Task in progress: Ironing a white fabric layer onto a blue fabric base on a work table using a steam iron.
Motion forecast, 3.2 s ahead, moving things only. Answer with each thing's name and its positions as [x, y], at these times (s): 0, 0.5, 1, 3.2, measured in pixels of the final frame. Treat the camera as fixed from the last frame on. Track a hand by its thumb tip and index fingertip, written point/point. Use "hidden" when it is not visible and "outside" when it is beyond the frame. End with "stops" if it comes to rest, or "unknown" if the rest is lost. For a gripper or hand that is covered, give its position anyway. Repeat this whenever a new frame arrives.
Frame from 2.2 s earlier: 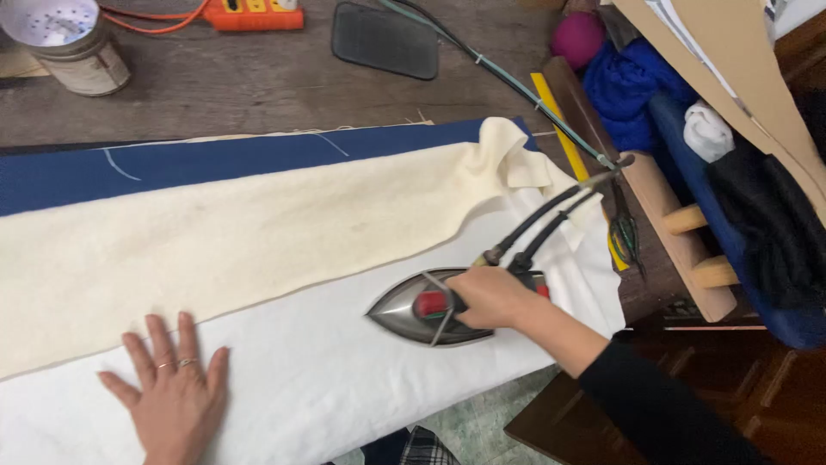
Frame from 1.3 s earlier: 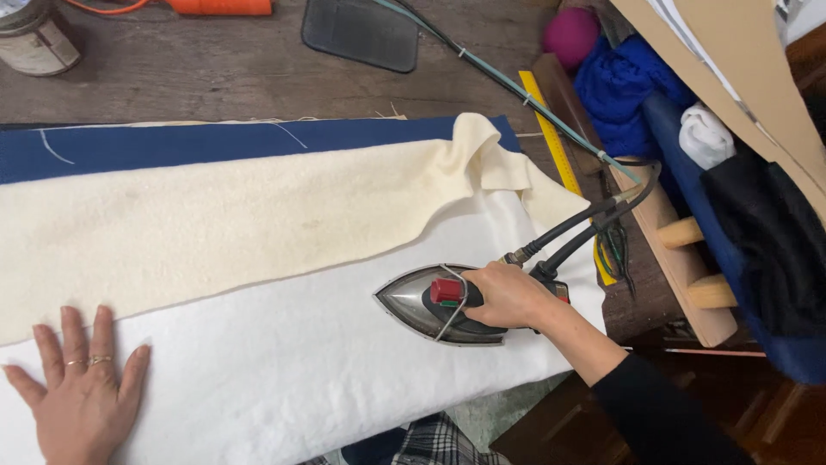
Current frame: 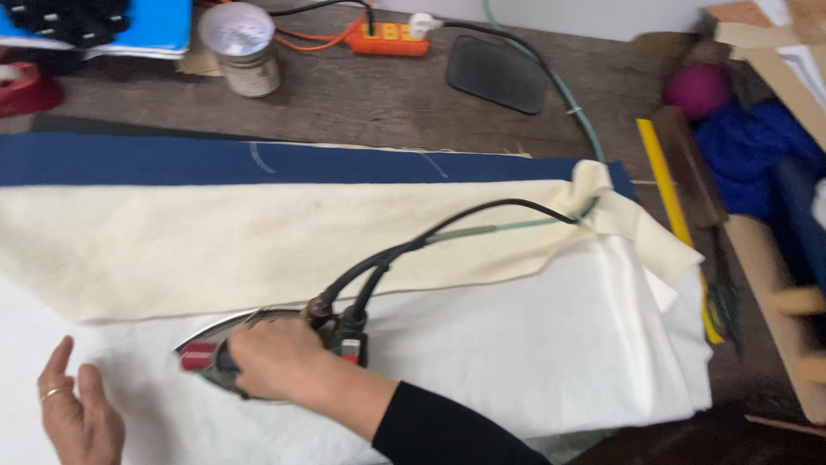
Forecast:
steam iron: [258, 354] [456, 338] [600, 344] [511, 82]
cream cloth strip: [297, 243] [297, 243] [297, 243] [321, 292]
white fabric layer: [310, 420] [310, 420] [310, 420] [416, 403]
left hand: [85, 370]/[66, 341] [339, 326]/[321, 278] [353, 314]/[330, 274] unknown
right hand: [243, 370]/[248, 347] [460, 351]/[464, 329] [605, 336]/[612, 338] [642, 295]/[640, 320]

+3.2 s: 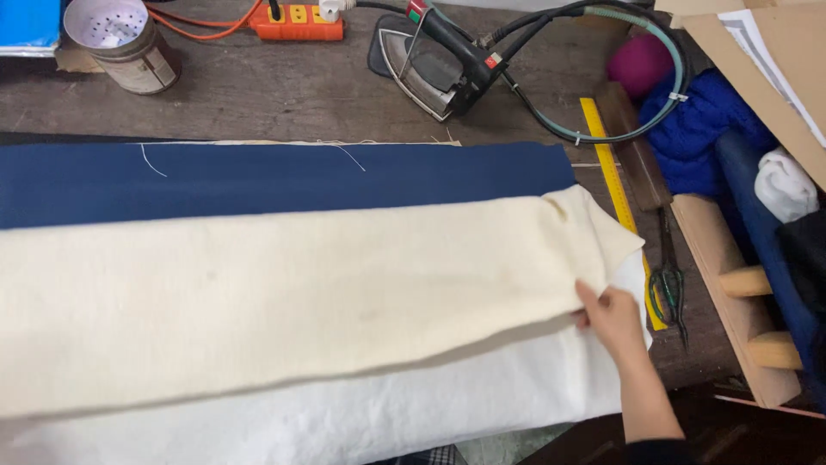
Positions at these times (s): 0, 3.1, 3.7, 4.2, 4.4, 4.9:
steam iron: [432, 62] [437, 45] [438, 52] [491, 238] [493, 257] [489, 256]
cream cloth strip: [245, 300] [242, 186] stops
white fabric layer: [323, 420] [248, 335] stops
right hand: [579, 285]/[579, 312] [477, 52]/[484, 26] [430, 39]/[447, 46] [500, 240]/[508, 226] [500, 260]/[510, 250] [495, 259]/[509, 252]

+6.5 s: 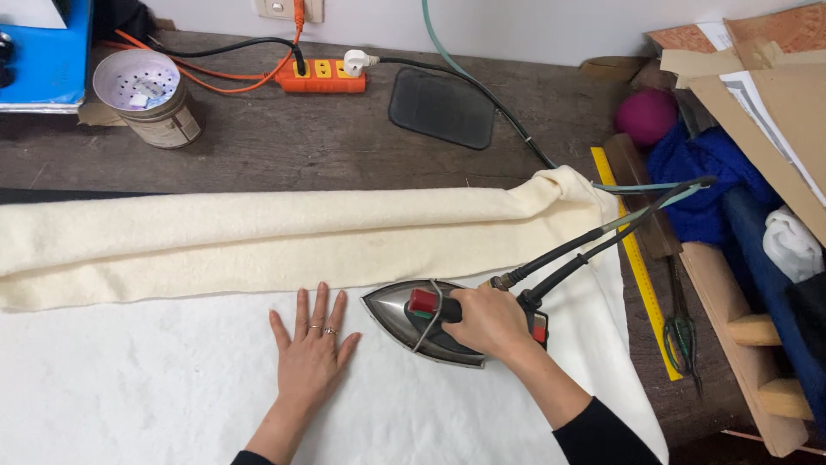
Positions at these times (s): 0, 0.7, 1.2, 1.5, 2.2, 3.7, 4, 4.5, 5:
steam iron: [445, 320] [444, 327] [443, 331] [409, 331] [285, 336] [115, 338] [116, 338] [83, 348] [93, 342]
left hand: [355, 337]/[341, 293] [247, 350]/[220, 308] [247, 345]/[222, 311] [246, 345]/[220, 309] [182, 343]/[161, 305] [26, 393]/[1, 352] [10, 397]/outside stops
right hand: [450, 323]/[459, 318] [450, 324]/[452, 320] [441, 332]/[448, 300] [401, 332]/[414, 302] [278, 334]/[300, 300] [111, 333]/[134, 325] [108, 330]/[132, 324] [53, 350]/[96, 316] [95, 334]/[112, 324]

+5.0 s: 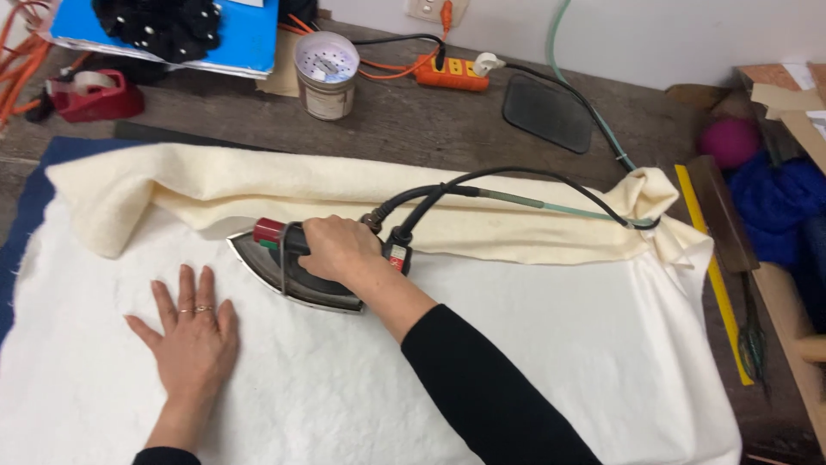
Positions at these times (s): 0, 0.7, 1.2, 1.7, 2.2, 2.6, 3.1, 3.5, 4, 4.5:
steam iron: [307, 265] [317, 267] [468, 275] [613, 293] [629, 296] [632, 295] [632, 307] [565, 294] [397, 280] [321, 280]
left hand: [225, 305]/[204, 269] [228, 305]/[206, 270] [303, 279]/[276, 249] [392, 265]/[347, 239] [394, 266]/[351, 235] [395, 267]/[352, 236] [395, 266]/[352, 235] [380, 269]/[345, 238] [277, 311]/[238, 281] [228, 328]/[198, 301]
right hand: [310, 258]/[320, 252] [325, 259]/[331, 255] [472, 270]/[478, 258] [614, 284]/[618, 272] [636, 285]/[636, 281] [641, 287]/[642, 288] [645, 301]/[641, 296] [570, 290]/[565, 276] [392, 275]/[402, 265] [325, 271]/[327, 263]

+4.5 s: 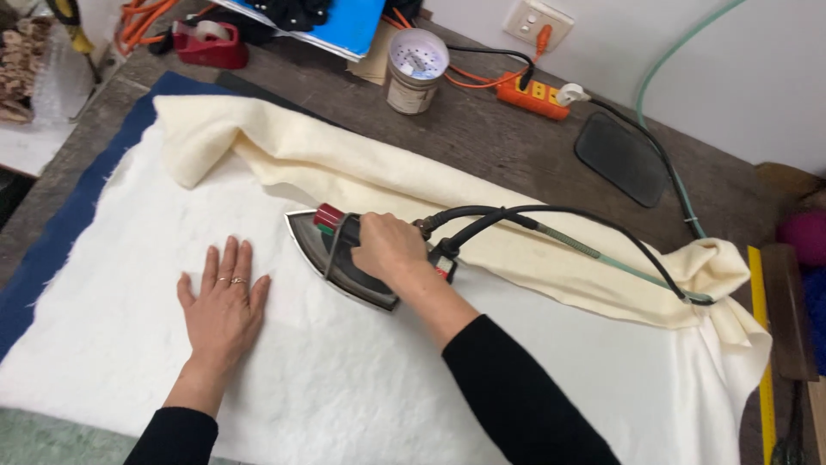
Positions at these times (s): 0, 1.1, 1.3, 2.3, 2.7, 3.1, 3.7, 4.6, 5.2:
steam iron: [361, 256] [354, 267] [356, 286] [354, 301] [355, 303] [362, 286] [506, 341] [601, 358] [423, 289]
left hand: [265, 276]/[246, 245] [259, 279]/[244, 247] [259, 280]/[244, 247] [247, 277]/[243, 245] [246, 278]/[243, 247] [243, 278]/[242, 247] [389, 279]/[376, 238] [397, 280]/[381, 239] [288, 289]/[274, 253]
right hand: [367, 249]/[370, 242] [362, 264]/[369, 235] [361, 288]/[369, 263] [357, 307]/[370, 284] [359, 301]/[373, 289] [364, 282]/[375, 280] [514, 346]/[525, 333] [607, 358]/[610, 352] [420, 283]/[429, 275]

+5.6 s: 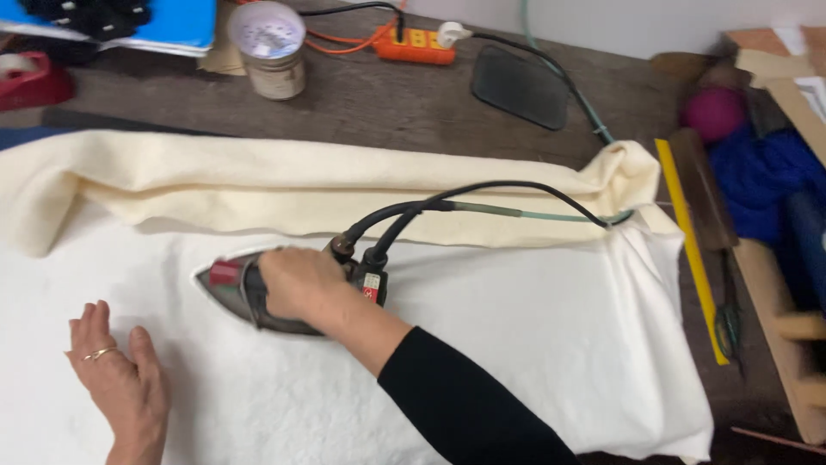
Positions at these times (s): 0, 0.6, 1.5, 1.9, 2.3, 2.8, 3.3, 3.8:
steam iron: [281, 291] [505, 295] [605, 310] [606, 359] [602, 362] [551, 367] [467, 370] [468, 373]
left hand: [136, 333]/[101, 305] [326, 279]/[291, 243] [324, 306]/[299, 272] [326, 360]/[288, 325] [340, 358]/[302, 322] [334, 362]/[298, 324] [328, 359]/[294, 323] [314, 358]/[283, 320]
right hand: [286, 289]/[280, 283] [516, 297]/[504, 284] [613, 304]/[615, 304] [612, 358]/[617, 359] [610, 361]/[610, 361] [554, 365]/[557, 361] [465, 370]/[478, 363] [471, 372]/[479, 367]

